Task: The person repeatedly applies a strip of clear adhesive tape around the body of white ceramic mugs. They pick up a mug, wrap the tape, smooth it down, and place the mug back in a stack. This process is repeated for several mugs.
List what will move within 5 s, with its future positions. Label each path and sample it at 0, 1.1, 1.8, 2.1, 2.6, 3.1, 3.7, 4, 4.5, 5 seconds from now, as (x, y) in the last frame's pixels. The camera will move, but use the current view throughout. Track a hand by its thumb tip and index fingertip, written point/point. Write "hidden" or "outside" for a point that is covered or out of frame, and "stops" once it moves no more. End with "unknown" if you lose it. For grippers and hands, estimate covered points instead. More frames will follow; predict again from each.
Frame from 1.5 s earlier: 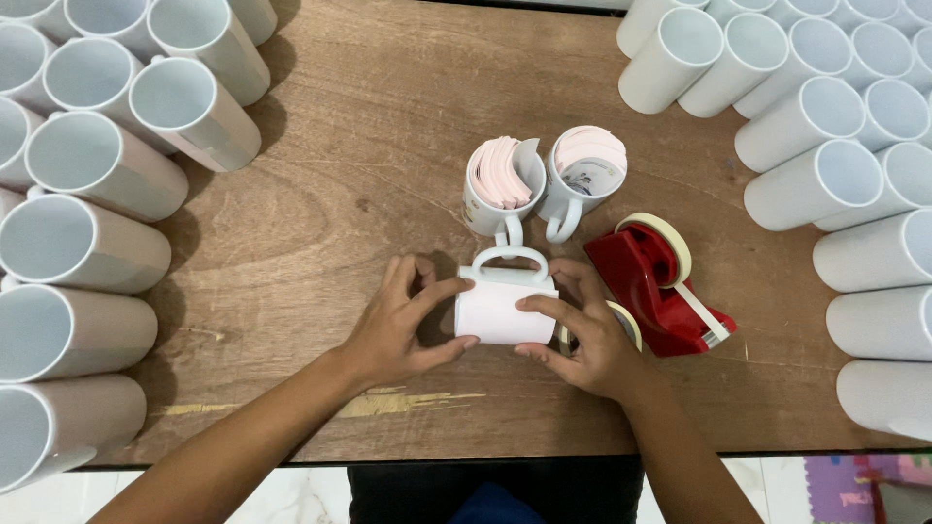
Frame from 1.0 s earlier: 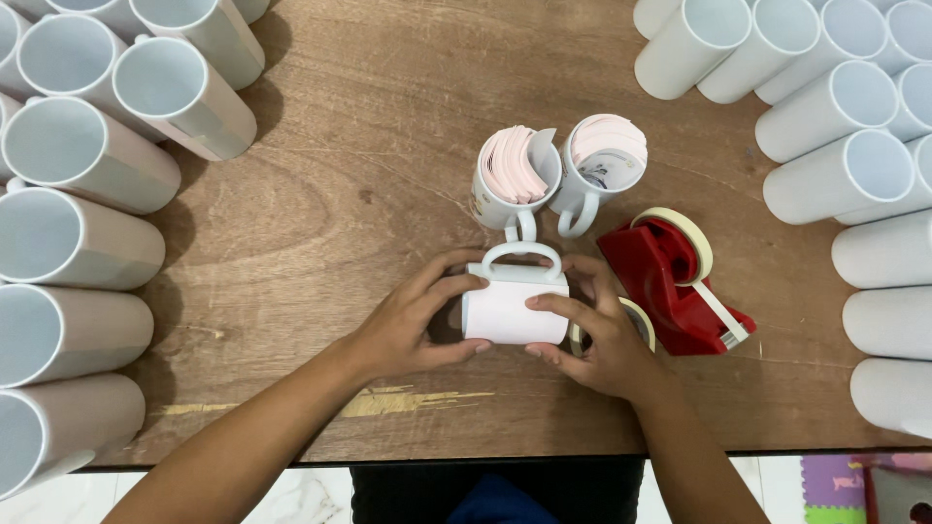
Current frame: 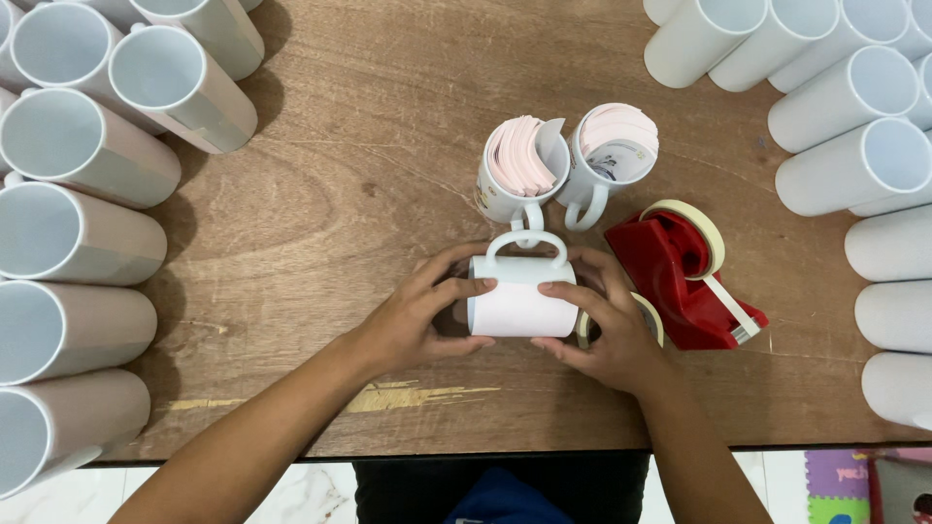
right hand: (535, 339)/(540, 283) (538, 346)/(539, 288) (537, 345)/(538, 288) (537, 347)/(539, 288) (773, 306)/(784, 289) (758, 316)/(749, 314) (758, 345)/(793, 321) (751, 337)/(768, 321) (672, 367)/(676, 348) (521, 299)/(526, 292)

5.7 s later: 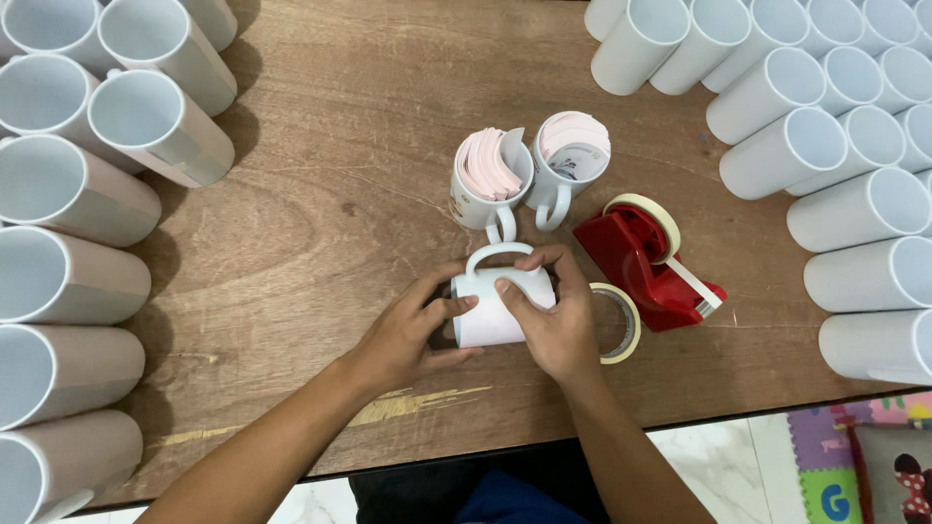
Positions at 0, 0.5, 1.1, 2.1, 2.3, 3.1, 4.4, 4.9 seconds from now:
small piece of tape: hidden hidden hidden (755, 307) (706, 317) (515, 353) (511, 356) hidden
right hand: (500, 283)/(525, 271) (502, 356)/(531, 265) (706, 290)/(703, 294) (761, 312)/(786, 299) (689, 355)/(695, 347) (518, 358)/(553, 352) (512, 352)/(555, 348) (510, 348)/(532, 340)

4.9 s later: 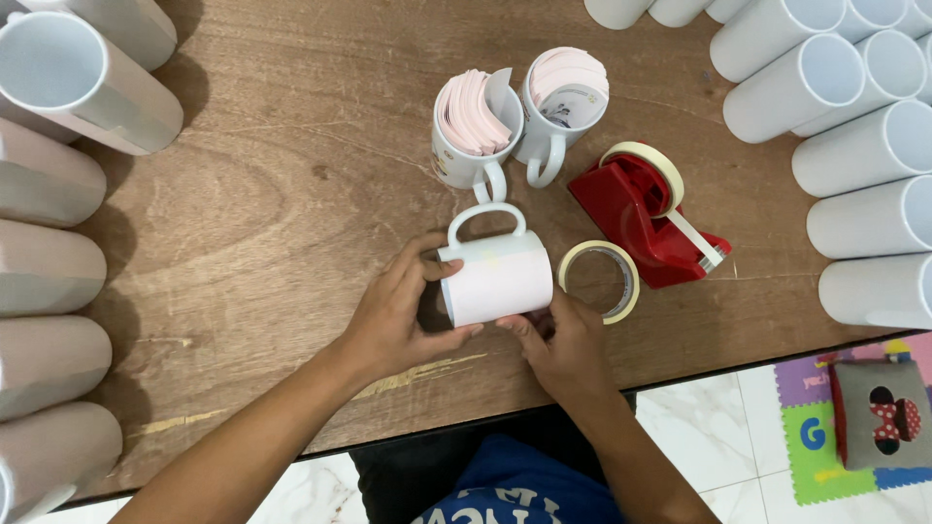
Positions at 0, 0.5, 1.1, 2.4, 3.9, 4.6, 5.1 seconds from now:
white ceramic mug: (495, 278) (497, 279) (492, 275) (517, 322) (514, 324) (510, 331) (516, 326)
pale pink transfer paper: hidden hidden hidden hidden (598, 186) (508, 330) (517, 328)
left hand: (474, 329)/(457, 270) (478, 329)/(459, 270) (462, 325)/(431, 270) (507, 346)/(457, 288) (502, 356)/(465, 310) (510, 360)/(471, 309) (511, 367)/(466, 304)
right hand: (503, 315)/(527, 305) (503, 317)/(534, 305) (518, 315)/(537, 294) (546, 340)/(568, 324) (627, 208)/(626, 215) (521, 349)/(507, 321) (538, 355)/(532, 309)

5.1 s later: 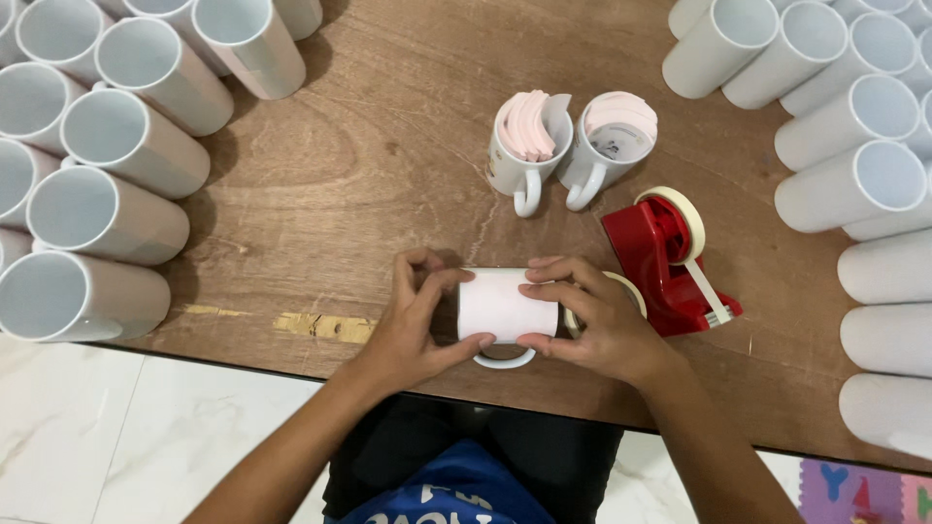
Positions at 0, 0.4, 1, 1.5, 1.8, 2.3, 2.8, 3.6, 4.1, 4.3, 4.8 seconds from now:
small piece of tape: hidden hidden hidden hidden hidden hidden hidden hidden (755, 332) (772, 353) hidden
right hand: (521, 342)/(525, 294) (521, 341)/(527, 293) (521, 334)/(529, 285) (522, 335)/(530, 286) (524, 335)/(531, 286) (529, 342)/(533, 279) (746, 292)/(755, 268) (737, 330)/(752, 307) (757, 336)/(778, 329) (765, 349)/(780, 354) (518, 275)/(517, 271)

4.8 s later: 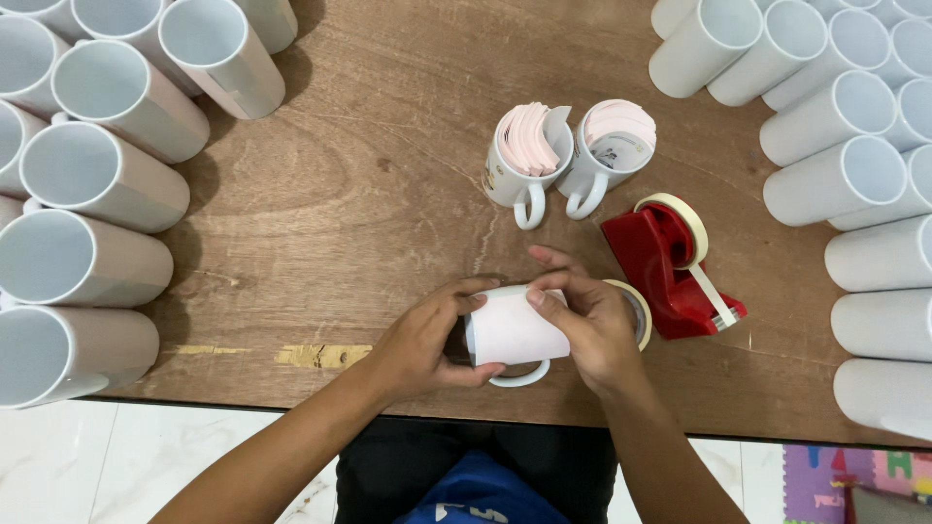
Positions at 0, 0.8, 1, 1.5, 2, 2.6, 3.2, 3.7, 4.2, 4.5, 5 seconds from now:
right hand: (530, 295)/(527, 289) (507, 292)/(516, 266) (505, 288)/(517, 268) (510, 310)/(504, 289) (715, 316)/(724, 318) (552, 360)/(578, 324) (543, 368)/(567, 342) (760, 312)/(760, 294) (726, 306)/(722, 308) (750, 311)/(739, 315) (740, 331)/(769, 330)

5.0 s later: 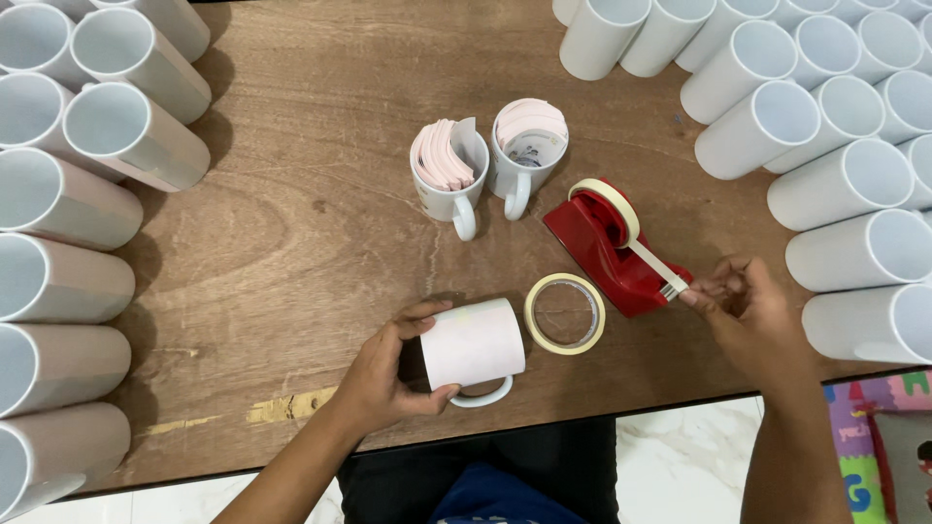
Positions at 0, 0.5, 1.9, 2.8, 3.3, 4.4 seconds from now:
white ceramic mug: (472, 344) (469, 343) (459, 346) (464, 344) (467, 344) (442, 390)
small piece of tape: hidden (737, 308) (475, 378) hidden hidden hidden
left hand: (460, 391)/(434, 327) (456, 394)/(428, 331) (448, 396)/(418, 332) (447, 397)/(418, 333) (443, 397)/(407, 331) (383, 429)/(399, 409)
right hand: (689, 293)/(716, 287) (735, 308)/(753, 288) (474, 382)/(526, 382) (477, 383)/(513, 340) (483, 382)/(511, 353) (452, 421)/(465, 339)

